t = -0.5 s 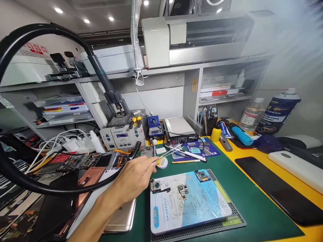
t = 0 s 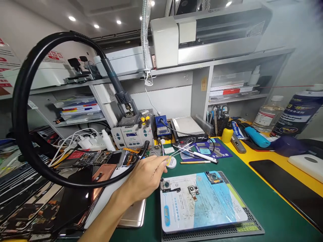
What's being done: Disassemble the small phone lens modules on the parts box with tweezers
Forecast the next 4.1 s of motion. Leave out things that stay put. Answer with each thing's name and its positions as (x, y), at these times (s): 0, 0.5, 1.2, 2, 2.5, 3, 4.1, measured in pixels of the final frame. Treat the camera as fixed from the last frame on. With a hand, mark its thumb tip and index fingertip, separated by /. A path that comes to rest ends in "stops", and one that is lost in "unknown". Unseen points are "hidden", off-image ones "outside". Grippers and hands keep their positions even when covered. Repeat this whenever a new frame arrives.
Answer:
metal tweezers: (179, 151) (180, 152) (181, 154) (203, 157) (203, 160) (206, 163) hidden
left hand: (167, 165)/(165, 170) (163, 162)/(171, 159) (165, 159)/(167, 163) (154, 170)/(156, 165) (155, 164)/(155, 171) (154, 162)/(155, 163) (157, 155)/(160, 162)

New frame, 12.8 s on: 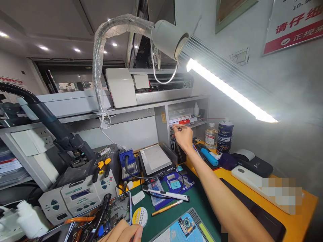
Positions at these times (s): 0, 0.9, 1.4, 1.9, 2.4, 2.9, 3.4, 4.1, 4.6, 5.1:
metal tweezers: (179, 128) (176, 135) (172, 198) (172, 209) (171, 212) (172, 217) (174, 218) (172, 224) (176, 239) (175, 240)
right hand: (172, 126)/(173, 124) (170, 135)/(169, 136) (166, 213)/(163, 206) (163, 226)/(160, 217) (164, 228)/(159, 221) (160, 235)/(153, 231) (165, 232)/(157, 231) (161, 236)/(150, 236) (167, 239)/outside outside

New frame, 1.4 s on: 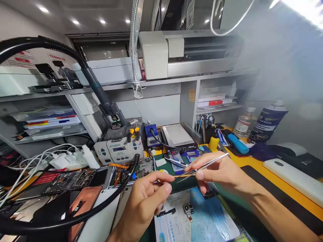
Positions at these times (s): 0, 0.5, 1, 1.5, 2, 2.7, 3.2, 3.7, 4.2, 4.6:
metal tweezers: (203, 165) (203, 173) (202, 175) (202, 179) (205, 180) (204, 184) (207, 194) (206, 195) (207, 186) (206, 185)
left hand: (171, 182)/(172, 182) (175, 188)/(175, 190) (178, 186)/(172, 191) (174, 184)/(167, 189) (170, 184)/(164, 189) (171, 184)/(165, 187) (168, 183)/(162, 186) (166, 184)/(161, 185) (165, 183)/(162, 185) (167, 184)/(164, 186)
right hand: (197, 175)/(193, 169) (194, 183)/(191, 176) (193, 185)/(190, 178) (189, 189)/(184, 183) (194, 188)/(188, 184) (191, 190)/(183, 186) (194, 193)/(181, 190) (194, 197)/(181, 193) (192, 193)/(188, 189) (192, 191)/(187, 187)

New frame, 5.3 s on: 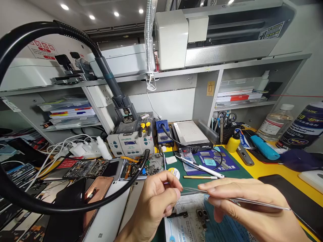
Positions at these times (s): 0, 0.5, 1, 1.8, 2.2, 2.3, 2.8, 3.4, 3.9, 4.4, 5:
metal tweezers: (234, 200) (234, 199) (236, 181) (243, 207) (243, 209) stops
left hand: (184, 190)/(179, 191) (183, 192)/(179, 191) (179, 185)/(177, 189) (196, 218)/(195, 209) (199, 221)/(197, 215) (199, 220)/(197, 215) (200, 219)/(197, 220) (200, 217)/(197, 219) stops
right hand: (214, 202)/(209, 199) (214, 200)/(209, 199) (221, 187)/(219, 186) (226, 207)/(227, 213) (221, 210)/(223, 218) (222, 211)/(222, 218) stops

